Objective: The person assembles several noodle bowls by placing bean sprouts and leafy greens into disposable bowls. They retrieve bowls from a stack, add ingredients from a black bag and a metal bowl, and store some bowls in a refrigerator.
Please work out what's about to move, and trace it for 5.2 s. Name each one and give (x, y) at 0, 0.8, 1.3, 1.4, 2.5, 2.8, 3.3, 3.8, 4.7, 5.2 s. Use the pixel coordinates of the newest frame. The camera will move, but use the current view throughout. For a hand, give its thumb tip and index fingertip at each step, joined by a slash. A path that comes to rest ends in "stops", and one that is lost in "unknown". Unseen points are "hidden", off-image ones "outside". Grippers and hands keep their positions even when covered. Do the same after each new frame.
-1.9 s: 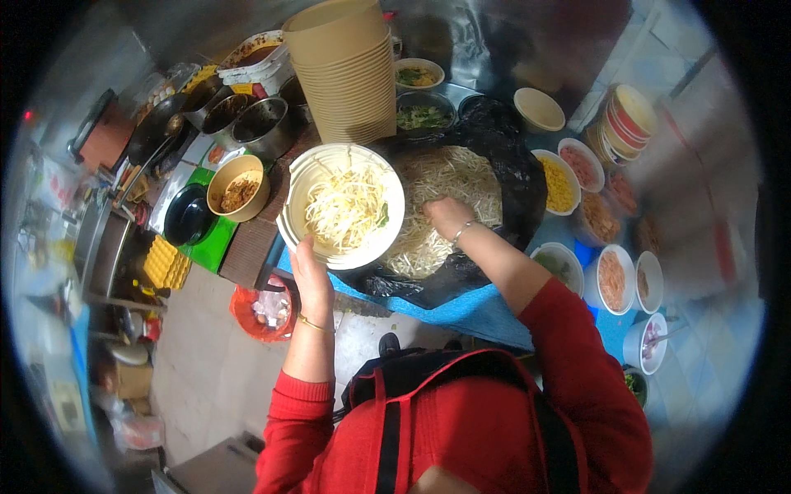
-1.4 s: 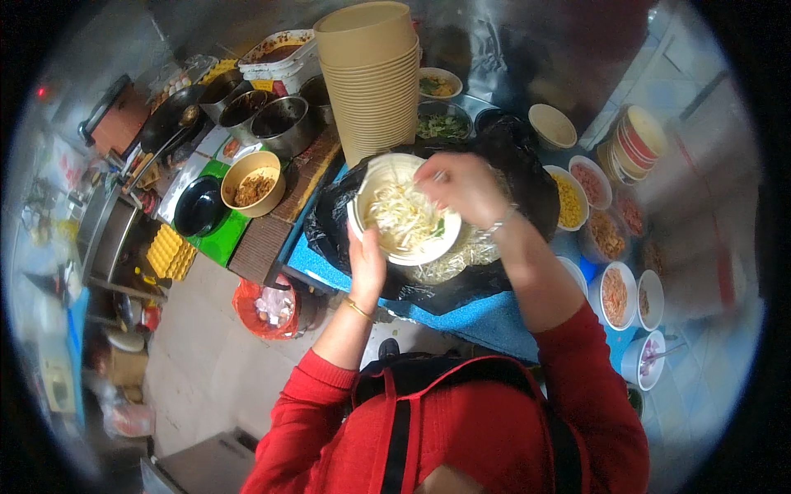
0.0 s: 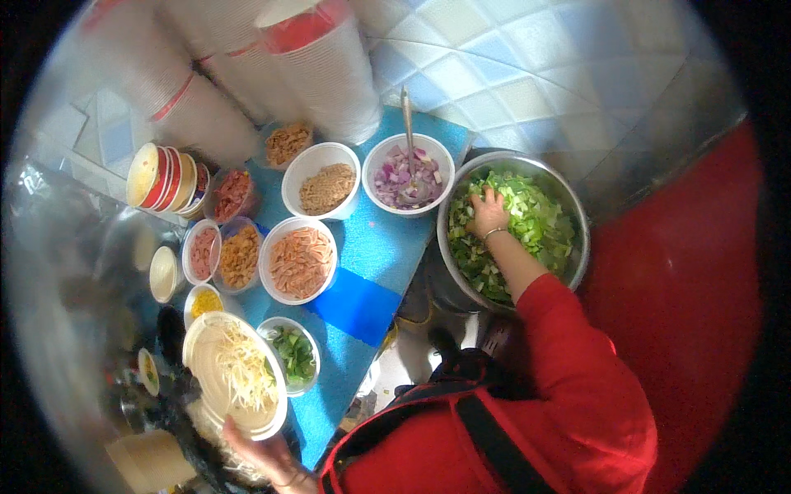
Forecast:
white disposable bowl: (235, 374) (450, 264) (487, 233) (482, 234) (275, 347) (268, 355) (280, 348) stops
handful of chopped leafy greens: hidden (556, 193) (486, 233) (479, 237) (278, 346) (271, 354) (291, 336) (291, 336) hidden hidden
left hand: (225, 419)/(228, 396) (407, 276)/(414, 272) (448, 234)/(445, 222) (443, 235)/(439, 224) (258, 364)/(260, 357) (274, 366)/(236, 362) (313, 342)/(280, 315) (265, 349)/(242, 335) (282, 365)/(252, 348) (313, 346)/(276, 322)
right hand: (473, 224)/(472, 195) (547, 199)/(552, 184) (508, 213)/(509, 198) (533, 196)/(535, 186) (321, 297)/(313, 289) (292, 332)/(287, 326) (522, 237)/(529, 219) (556, 215)/(564, 209) (274, 301)/(261, 295) (272, 320)/(276, 315)

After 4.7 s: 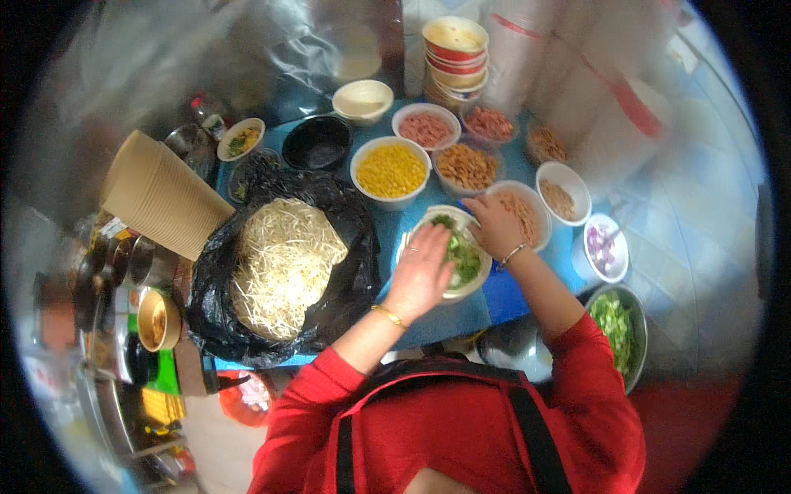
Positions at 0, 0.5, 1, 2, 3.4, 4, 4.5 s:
white disposable bowl: (363, 99) (363, 99) (370, 102) (209, 265) (234, 290) (203, 357) (216, 322)
left hand: (449, 266)/(447, 231) (458, 277)/(458, 233) (291, 312)/(266, 294) (188, 316)/(172, 297) (243, 321)/(246, 301) (213, 394)/(217, 381) (215, 342)/(187, 338)
right hand: (473, 220)/(469, 206) (461, 230)/(463, 230) (375, 119)/(372, 116) (286, 261)/(270, 262) (266, 281)/(256, 272) (286, 275)/(265, 244) (299, 276)/(275, 263)

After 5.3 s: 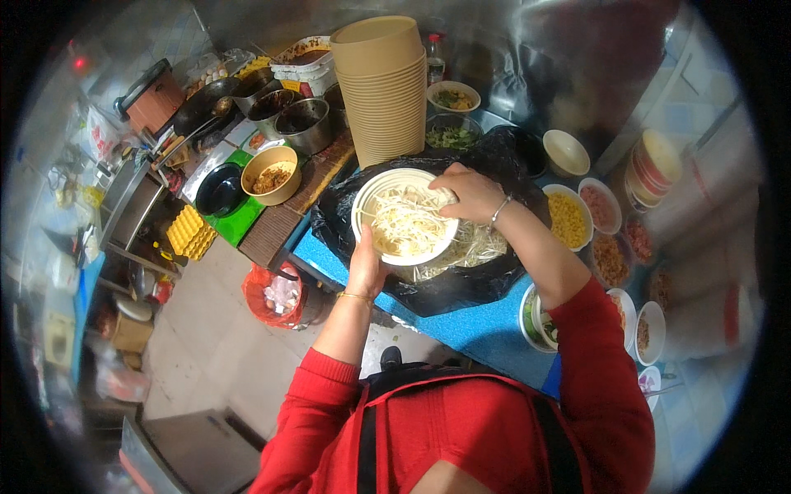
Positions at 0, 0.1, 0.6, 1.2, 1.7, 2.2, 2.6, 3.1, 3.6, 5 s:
white disposable bowl: (405, 216) (403, 216) (355, 204) (370, 219) (414, 215) (506, 255) (637, 338) (634, 363) (598, 407) (573, 440)
left hand: (363, 224)/(383, 219) (362, 226)/(383, 220) (311, 226)/(328, 213) (330, 227)/(332, 216) (371, 222)/(390, 217) (411, 218)/(417, 192) (586, 293)/(575, 278) (616, 320)/(606, 316) (610, 377)/(601, 383) (595, 416)/(584, 426)
right hand: (440, 212)/(429, 190) (438, 209)/(431, 196) (480, 246)/(468, 222) (483, 193)/(484, 189) (422, 214)/(416, 209) (603, 449)/(612, 450) (595, 459)/(602, 463) (548, 478)/(568, 491) (558, 477)/outside (564, 457)/(576, 462)

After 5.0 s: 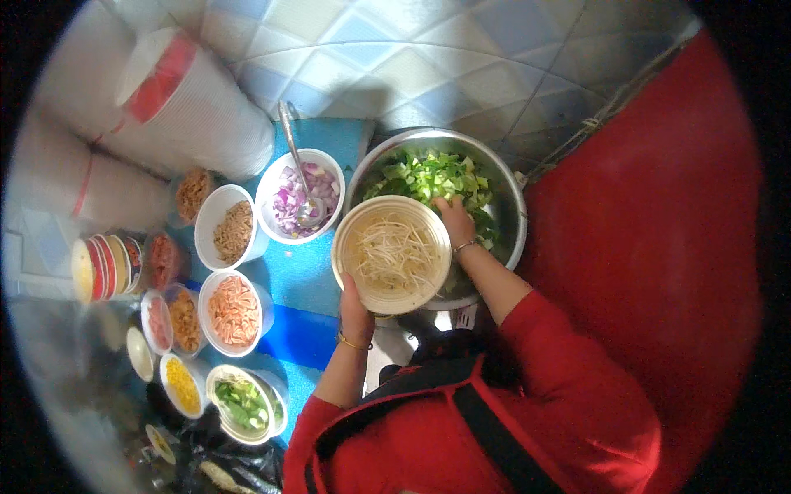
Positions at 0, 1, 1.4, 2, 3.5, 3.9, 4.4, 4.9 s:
white disposable bowl: (392, 254) (373, 257) (240, 422) (224, 455) (216, 457) stops
white disposable bowl: (141, 354) (141, 354) (141, 354) (141, 354) outside outside outside outside
handful of chopped leafy greens: (447, 194) (374, 252) (242, 415) (218, 451) stops
left hand: (341, 270)/(365, 260) (356, 260)/(357, 248) (271, 344)/(284, 318) (245, 391)/(213, 378) outside outside outside outside
right hand: (427, 227)/(432, 201) (422, 193)/(418, 184) (325, 264)/(309, 240) (236, 355)/(226, 343) outside (231, 466)/(220, 454) (240, 465)/(235, 456) (242, 457)/(235, 451)

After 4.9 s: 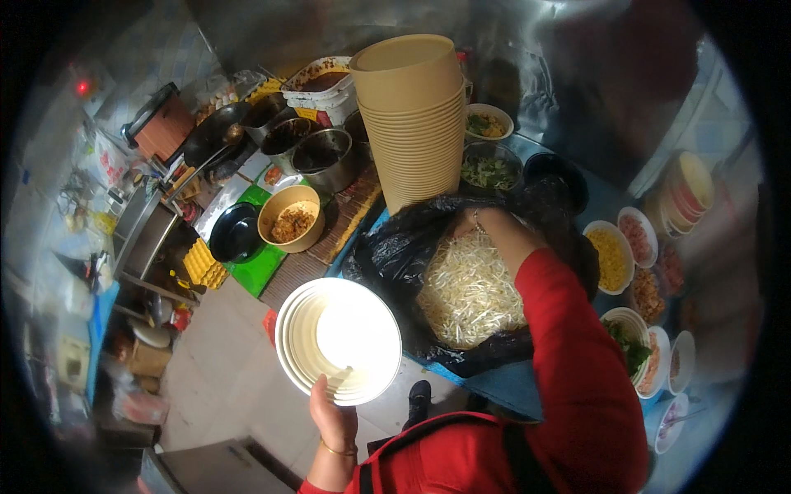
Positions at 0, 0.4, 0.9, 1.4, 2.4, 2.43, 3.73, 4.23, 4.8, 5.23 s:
white disposable bowl: (337, 341) (342, 333) (405, 315) (449, 288) (392, 277) (392, 276) (415, 265) (398, 251) (570, 344) (601, 445)
handful of chopped leafy greens: hidden hidden hidden hidden hidden hidden hidden hidden (620, 470) outside
left hand: (318, 379)/(331, 360) (313, 372)/(325, 352) (371, 337)/(361, 310) (430, 300)/(408, 282) (343, 309)/(352, 295) (345, 308)/(352, 293) (364, 282)/(383, 271) (369, 277)/(385, 262) (627, 373)/(607, 352) (623, 437)/(619, 424)
right hand: (450, 238)/(447, 222) (469, 273)/(450, 241) (506, 288)/(487, 256) (500, 305)/(489, 271) (494, 294)/(491, 271) (498, 294)/(495, 270) (536, 287)/(541, 277) (623, 404)/(631, 394) (604, 474)/(621, 461) outside

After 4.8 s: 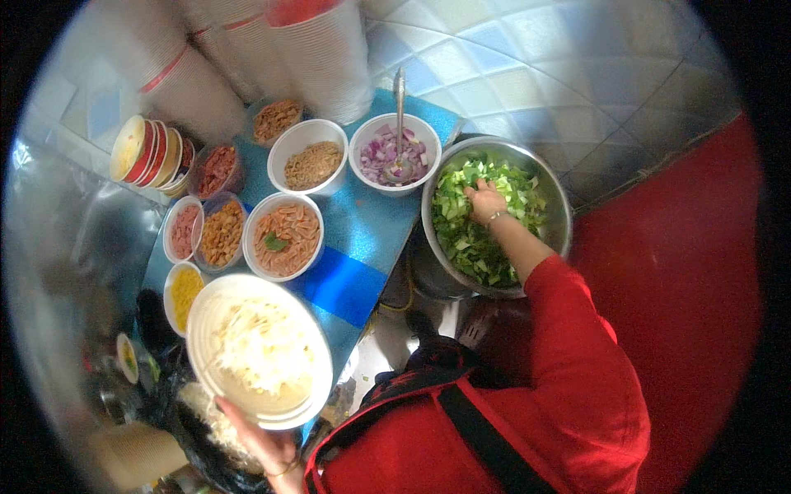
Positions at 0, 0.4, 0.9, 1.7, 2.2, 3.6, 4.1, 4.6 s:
white disposable bowl: (278, 338) (278, 338) (278, 338) (278, 338) (278, 338) (325, 396) (363, 446) (371, 489)
white disposable bowl: (241, 338) (241, 338) (241, 338) (241, 338) (241, 338) (300, 397) (355, 459) outside
white disposable bowl: (260, 352) (423, 245) (441, 224) (217, 328) (245, 313) (261, 364) (349, 419) (384, 476)
white disposable bowl: (294, 341) (294, 341) (294, 341) (294, 341) (301, 338) (342, 417) (364, 458) (367, 492)
handful of chopped leafy greens: (480, 189) (528, 176) (439, 224) (217, 332) (240, 314) (261, 362) (353, 419) (394, 478)
left hand: (215, 401)/(228, 373) (386, 261)/(378, 252) (397, 228)/(401, 223) (196, 348)/(215, 336) (278, 352)/(287, 352) (290, 425)/(293, 408) (313, 451)/(321, 441) (316, 478)/(330, 473)
right hand: (479, 214)/(466, 190) (520, 186)/(526, 169) (447, 197)/(447, 190) (218, 341)/(187, 318) (244, 332)/(222, 316) (487, 431)/(496, 411) outside outside

